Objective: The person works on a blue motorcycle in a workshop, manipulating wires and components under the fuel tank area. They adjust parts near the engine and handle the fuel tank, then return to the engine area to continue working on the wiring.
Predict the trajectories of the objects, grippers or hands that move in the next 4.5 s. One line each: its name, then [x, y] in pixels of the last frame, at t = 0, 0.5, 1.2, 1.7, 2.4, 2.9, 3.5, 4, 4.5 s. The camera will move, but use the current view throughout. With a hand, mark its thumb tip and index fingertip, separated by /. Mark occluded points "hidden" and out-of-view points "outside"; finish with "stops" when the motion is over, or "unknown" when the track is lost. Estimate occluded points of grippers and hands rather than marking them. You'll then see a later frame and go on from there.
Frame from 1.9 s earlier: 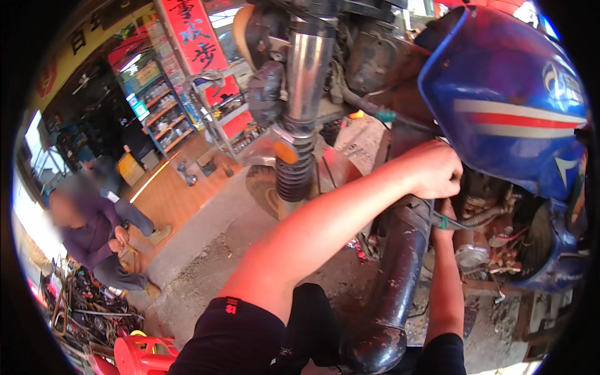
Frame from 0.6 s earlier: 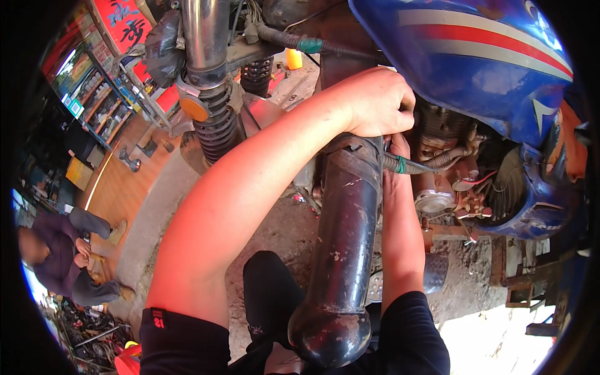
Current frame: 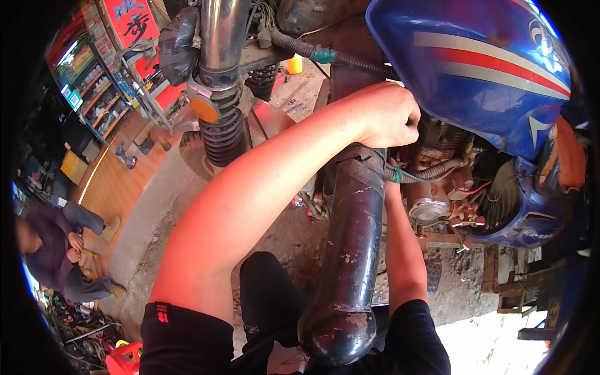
right hand: [379, 158]/[382, 161] [386, 136]/[381, 136] [389, 150]/[394, 154] [392, 140]/[384, 143] [390, 147]/[386, 151] [386, 155]/[381, 150] [386, 132]/[378, 123] [393, 147]/[386, 146] [390, 162]/[383, 158]

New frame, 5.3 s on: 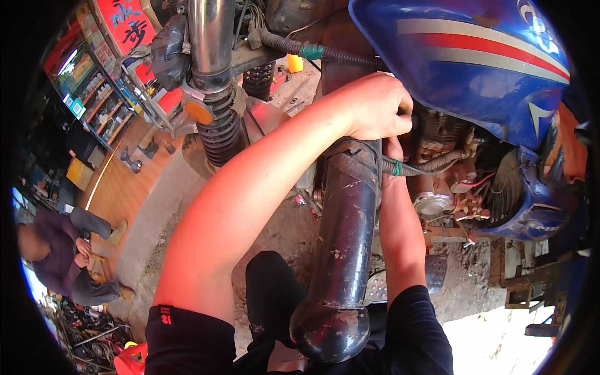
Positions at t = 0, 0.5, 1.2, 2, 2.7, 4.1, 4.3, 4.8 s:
left hand: [405, 122]/[396, 118] [403, 122]/[398, 118] [401, 122]/[396, 118] [403, 119]/[398, 116] [408, 121]/[408, 116] [401, 123]/[402, 119] [407, 141]/[404, 134] [417, 153]/[412, 152]
right hand: [388, 122]/[378, 110] [395, 127]/[387, 120] [387, 147]/[380, 144] [398, 124]/[390, 120] [402, 138]/[395, 139] [403, 185]/[399, 183] [409, 218]/[403, 217] [396, 224]/[390, 227]

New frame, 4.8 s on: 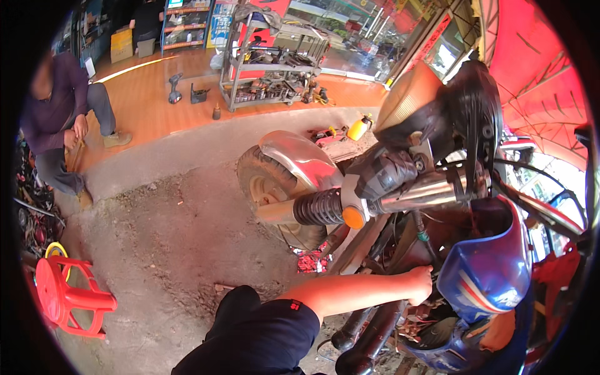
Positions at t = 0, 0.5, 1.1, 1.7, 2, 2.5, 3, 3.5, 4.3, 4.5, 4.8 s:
small metal wrench: hidden hidden hidden [253, 217] [255, 148] [298, 142] [344, 163] [383, 183] [378, 166] [381, 167] [416, 172]
left hand: [415, 296]/[412, 292] [398, 319]/[400, 312] [104, 308]/[104, 305] [158, 143]/[160, 148] [144, 123]/[143, 128] [245, 70]/[243, 73] [339, 89]/[338, 92] [399, 125]/[397, 127] [453, 186]/[450, 189] [472, 204]/[474, 211] [509, 216]/[519, 218]
right hand: [375, 321]/[370, 321] [366, 374]/outside outside [246, 227]/[252, 236] [251, 149]/[255, 160] [289, 137]/[287, 143] [285, 147]/[279, 151] [375, 172]/[372, 173] [379, 159]/[378, 158] [377, 155]/[373, 155] [419, 169]/[418, 169]

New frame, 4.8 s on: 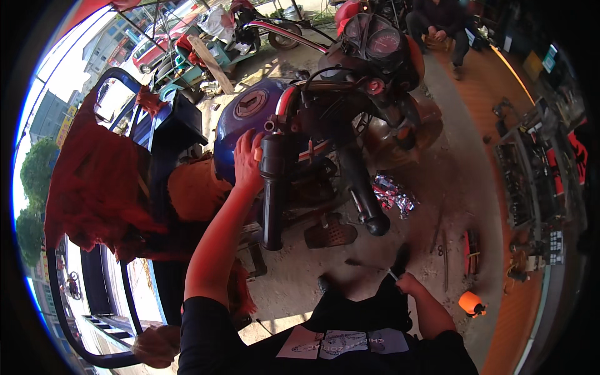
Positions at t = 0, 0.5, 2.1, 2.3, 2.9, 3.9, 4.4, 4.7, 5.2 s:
small metal wrench: [393, 275] [318, 207] [316, 176] [314, 175] [311, 176] [311, 186] [311, 191] [311, 187] [312, 178]
left hand: [266, 155]/[258, 134] [264, 121]/[261, 104] [274, 120]/[274, 111] [273, 123]/[269, 108] [266, 122]/[264, 107] [268, 126]/[264, 113] [266, 126]/[263, 111] [269, 123]/[263, 108] [268, 127]/[264, 114]
right hand: [394, 282]/[396, 285] [314, 216]/[314, 219] [316, 188]/[318, 186] [316, 186]/[318, 185] [310, 188]/[311, 187] [311, 203]/[314, 203] [306, 203]/[309, 203] [311, 216]/[311, 217] [312, 189]/[312, 188]

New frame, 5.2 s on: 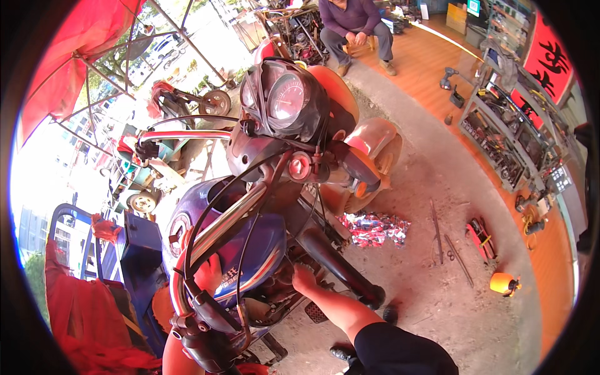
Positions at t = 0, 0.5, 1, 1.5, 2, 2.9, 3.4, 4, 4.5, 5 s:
small metal wrench: [291, 260] [292, 260] [300, 262] [307, 264] [297, 255] stops
right hand: [295, 271]/[295, 269] [296, 272]/[297, 270] [311, 323]/[310, 325] [304, 273]/[308, 274] [302, 266]/[302, 264] [296, 266]/[298, 264] [297, 262]/[299, 262] [303, 261]/[302, 262] [302, 265]/[302, 262] [297, 263]/[299, 256]

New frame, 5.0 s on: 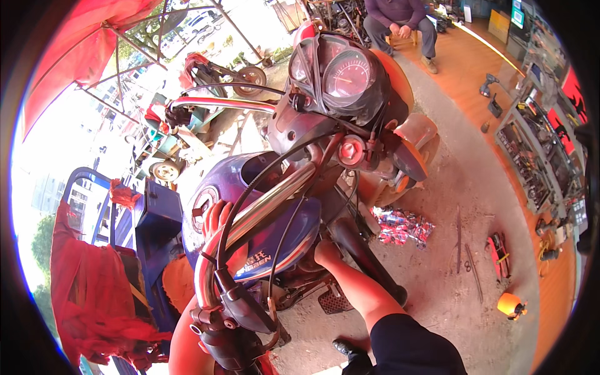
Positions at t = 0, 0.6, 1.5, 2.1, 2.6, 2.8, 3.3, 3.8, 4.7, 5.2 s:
small metal wrench: [320, 243] [321, 242] hidden hidden [314, 246] [317, 243] [315, 273] [318, 247] [316, 245] [316, 240]
left hand: [248, 228]/[229, 206] [244, 231]/[238, 214] [236, 231]/[228, 212] [236, 230]/[229, 212] [239, 231]/[232, 213] [237, 229]/[230, 211] [248, 228]/[235, 209] [246, 232]/[223, 208] [235, 231]/[229, 214] [238, 230]/[230, 212]
right hand: [319, 253]/[322, 245] [325, 253]/[326, 250] [314, 253]/[317, 252] [313, 249]/[315, 246] [316, 258]/[317, 254] [317, 252]/[319, 253] [320, 274]/[328, 272] [321, 257]/[322, 257] [321, 255]/[321, 254] [317, 251]/[319, 256]

